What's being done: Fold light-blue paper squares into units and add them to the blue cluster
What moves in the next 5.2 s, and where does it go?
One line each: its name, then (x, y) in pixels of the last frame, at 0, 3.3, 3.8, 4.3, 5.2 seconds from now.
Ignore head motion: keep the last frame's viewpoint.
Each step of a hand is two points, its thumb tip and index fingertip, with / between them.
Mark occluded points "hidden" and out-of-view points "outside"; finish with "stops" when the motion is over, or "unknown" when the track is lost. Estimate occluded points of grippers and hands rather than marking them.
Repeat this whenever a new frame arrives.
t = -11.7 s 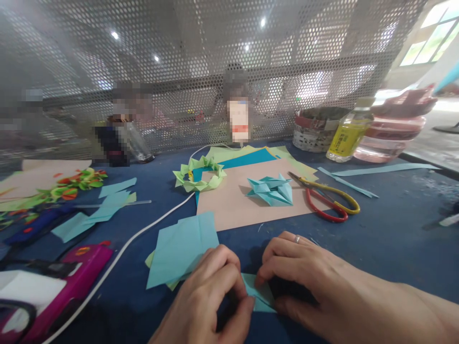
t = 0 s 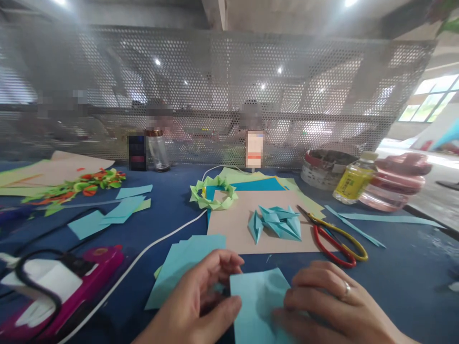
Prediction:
light-blue paper square: (261, 304) (261, 320) (259, 319) (259, 321) (262, 322)
right hand: (296, 318)/(277, 319) (288, 306)/(287, 303) (284, 324)/(269, 280) (295, 329)/(273, 286) (287, 295)/(283, 300)

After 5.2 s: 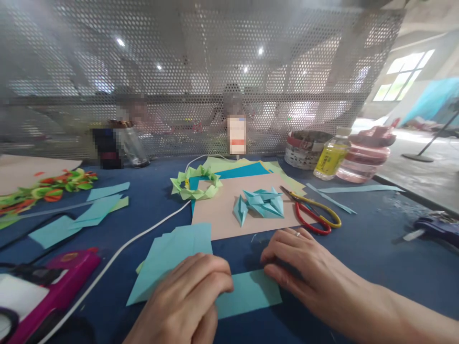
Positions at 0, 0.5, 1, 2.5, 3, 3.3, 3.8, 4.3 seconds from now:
light-blue paper square: (247, 292) (249, 303) (264, 300) (243, 290) (242, 282) (244, 288) (244, 297) (245, 305)
left hand: (213, 283)/(233, 294) (225, 297)/(247, 296) (247, 332)/(260, 343) unknown
right hand: (269, 266)/(265, 271) (279, 264)/(271, 289) (279, 266)/(269, 293) (263, 310)/(273, 317) (259, 310)/(271, 316) (268, 307)/(266, 298) (269, 305)/(271, 308) (257, 328)/(262, 321)

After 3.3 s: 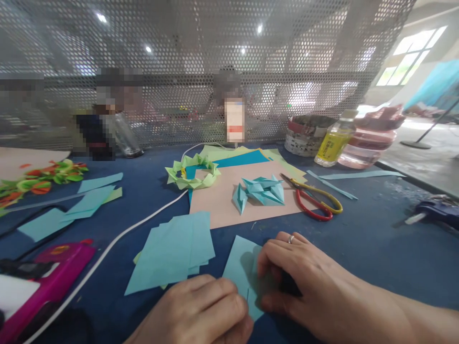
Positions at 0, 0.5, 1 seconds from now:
light-blue paper square: (245, 274) (246, 284) (247, 291)
right hand: (270, 292)/(269, 284) (271, 290)/(273, 294) (259, 312)/(264, 306)

